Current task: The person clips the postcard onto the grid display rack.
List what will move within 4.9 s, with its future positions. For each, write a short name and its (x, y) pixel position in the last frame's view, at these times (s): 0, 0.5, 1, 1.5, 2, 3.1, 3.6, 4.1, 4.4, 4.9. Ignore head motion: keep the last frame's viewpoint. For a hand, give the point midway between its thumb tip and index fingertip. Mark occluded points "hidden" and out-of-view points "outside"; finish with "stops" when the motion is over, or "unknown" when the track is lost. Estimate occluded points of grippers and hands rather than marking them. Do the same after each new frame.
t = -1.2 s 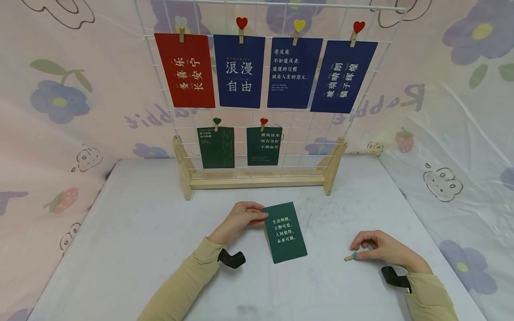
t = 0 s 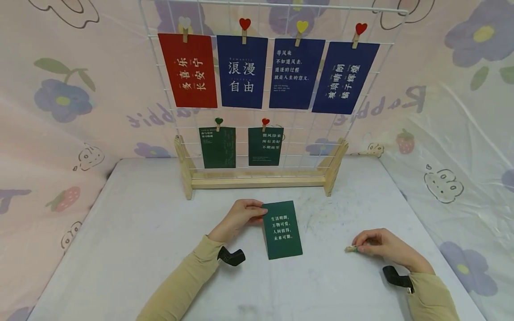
green postcard with white text: (282, 230) (278, 222) (278, 211) (278, 199) (282, 194) (294, 179) (298, 166) (301, 154) (302, 151) (303, 149)
small wooden clothespin with teal heart: (351, 249) (346, 232) (336, 219) (326, 198) (315, 188) (311, 174) (314, 159) (313, 143) (314, 137) (319, 132)
left hand: (268, 210) (267, 201) (265, 190) (267, 179) (271, 174) (283, 162) (288, 150) (293, 139) (293, 136) (296, 134)
right hand: (362, 250) (356, 231) (343, 218) (335, 196) (322, 186) (316, 171) (320, 156) (321, 140) (322, 132) (327, 126)

